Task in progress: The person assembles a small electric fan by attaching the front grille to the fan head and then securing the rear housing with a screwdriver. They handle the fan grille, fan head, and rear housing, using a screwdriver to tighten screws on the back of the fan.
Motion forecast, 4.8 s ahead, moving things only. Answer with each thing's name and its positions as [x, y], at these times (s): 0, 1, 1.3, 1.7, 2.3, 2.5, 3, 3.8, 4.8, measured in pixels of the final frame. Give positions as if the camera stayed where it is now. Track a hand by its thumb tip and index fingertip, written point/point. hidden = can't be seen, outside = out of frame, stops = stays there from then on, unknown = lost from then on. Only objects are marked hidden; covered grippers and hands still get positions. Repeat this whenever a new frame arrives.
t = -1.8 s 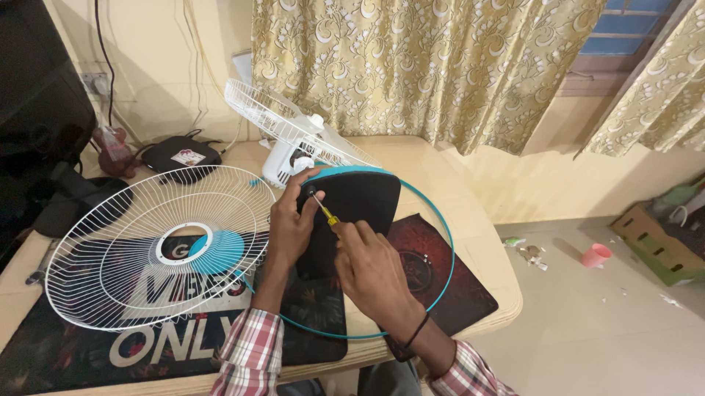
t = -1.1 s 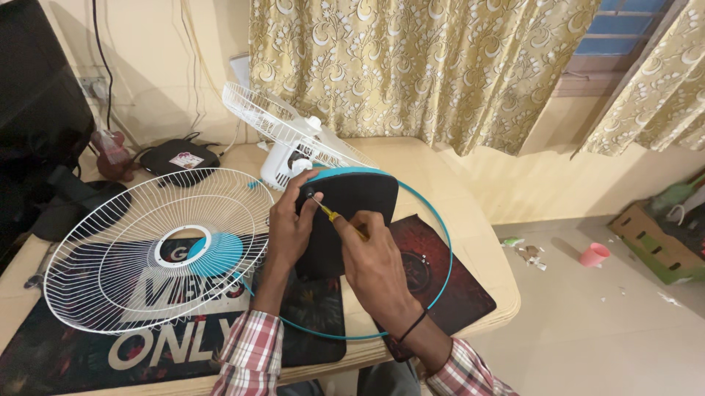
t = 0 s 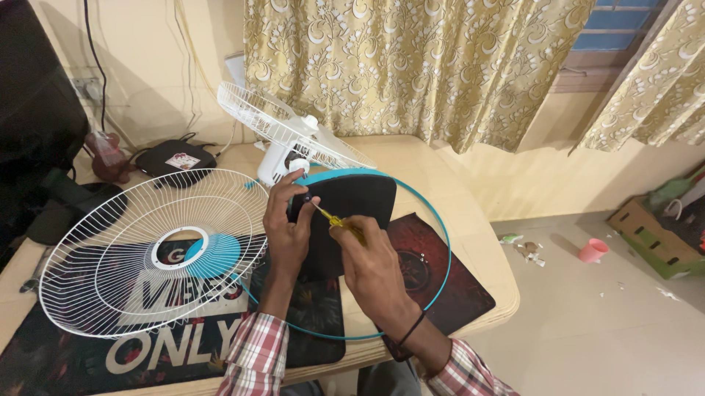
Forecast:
right hand: [345, 247]/[334, 228] [344, 241]/[335, 219] [342, 240]/[336, 219] [345, 244]/[338, 219] [350, 248]/[335, 225] [349, 248]/[335, 224] [340, 238]/[341, 222] [349, 242]/[337, 219] [353, 232]/[349, 223]

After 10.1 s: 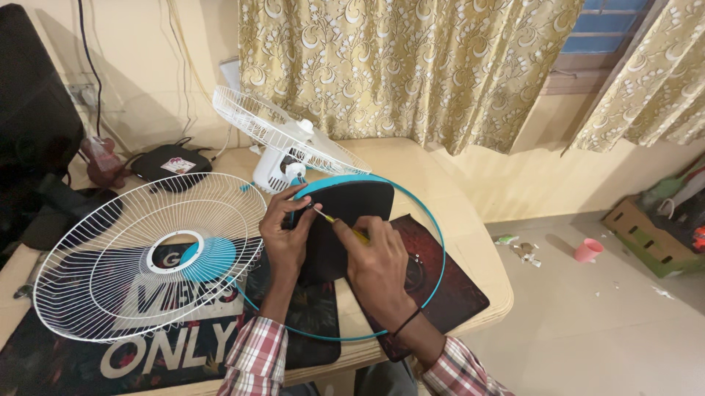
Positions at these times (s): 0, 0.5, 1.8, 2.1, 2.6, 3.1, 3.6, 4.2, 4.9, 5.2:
right hand: [352, 242]/[337, 221] [342, 241]/[344, 215] [334, 244]/[329, 232] [333, 244]/[334, 228] [344, 248]/[333, 230] [347, 251]/[332, 233] [337, 246]/[333, 233] stops

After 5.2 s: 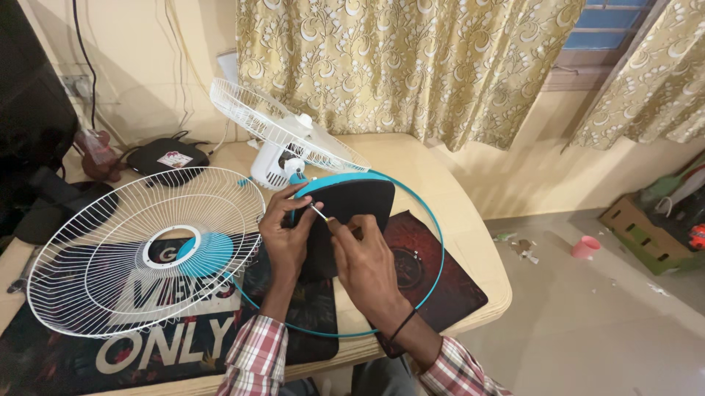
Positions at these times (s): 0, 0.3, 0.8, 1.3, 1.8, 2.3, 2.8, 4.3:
yellow-handled screwdriver: [328, 221] [328, 221] [340, 233] [337, 233] [337, 230] [331, 227] [337, 236] [368, 238]
small black rubber foot with screw: [311, 205] [310, 205] [310, 205] [310, 205] [310, 206] [310, 205] [316, 215] [339, 234]
left hand: [319, 206]/[309, 202] [319, 206]/[309, 201] [318, 207]/[307, 202] [319, 207]/[308, 203] [319, 208]/[309, 203] [318, 208]/[309, 203] [325, 216]/[313, 211] [347, 237]/[336, 229]
right hand: [336, 242]/[333, 220] [341, 243]/[331, 219] [344, 244]/[340, 220] [342, 243]/[337, 220] [347, 251]/[329, 224] [345, 255]/[328, 226] [349, 260]/[336, 236] [377, 251]/[372, 243]

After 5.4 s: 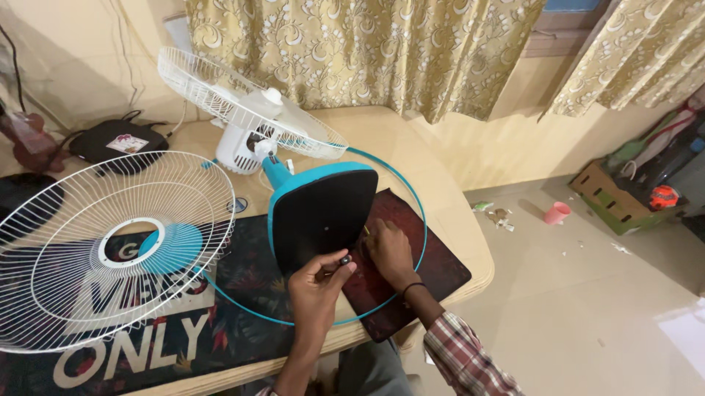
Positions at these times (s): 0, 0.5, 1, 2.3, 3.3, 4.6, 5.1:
yellow-handled screwdriver: [366, 230] [361, 248] stops
small black rubber foot with screw: [346, 260] [325, 256] [318, 259] hidden [338, 260] [306, 280] [241, 287]
left hand: [351, 265]/[346, 251] [331, 263]/[325, 248] [325, 265]/[318, 247] [320, 261]/[317, 248] [345, 268]/[339, 250] [309, 287]/[302, 274] [242, 288]/[238, 278]
right hand: [369, 237]/[377, 233] [351, 254]/[352, 249] [329, 266]/[323, 254] [325, 260]/[327, 254] [417, 240]/[418, 237] [312, 280]/[311, 273] [276, 287]/[282, 283]

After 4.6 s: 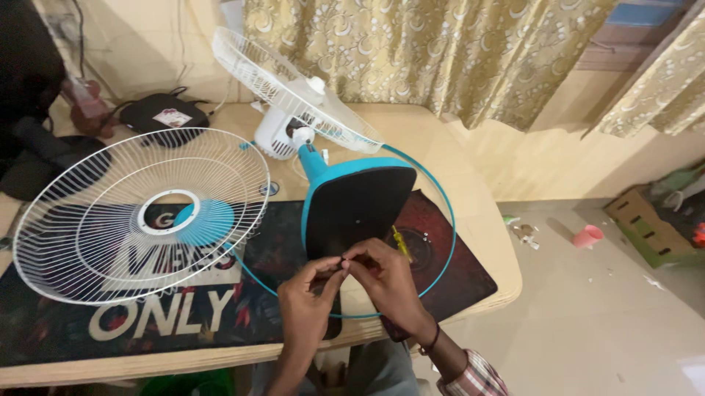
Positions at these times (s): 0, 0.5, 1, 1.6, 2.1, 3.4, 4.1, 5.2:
small black rubber foot with screw: [342, 264] [278, 263] [275, 258] [301, 265] hidden hidden hidden hidden
left hand: [344, 271]/[338, 258] [278, 264]/[275, 255] [275, 262]/[272, 253] [299, 269]/[300, 263] [273, 255]/[271, 252] [273, 257]/[275, 248] [333, 246]/[310, 222] [311, 227]/[313, 221]
right hand: [348, 264]/[348, 257] [311, 268]/[316, 264] [304, 271]/[304, 266] [305, 269]/[316, 244] [314, 271]/[314, 262] [344, 267]/[342, 263] [399, 251]/[400, 246] [411, 248]/[413, 238]

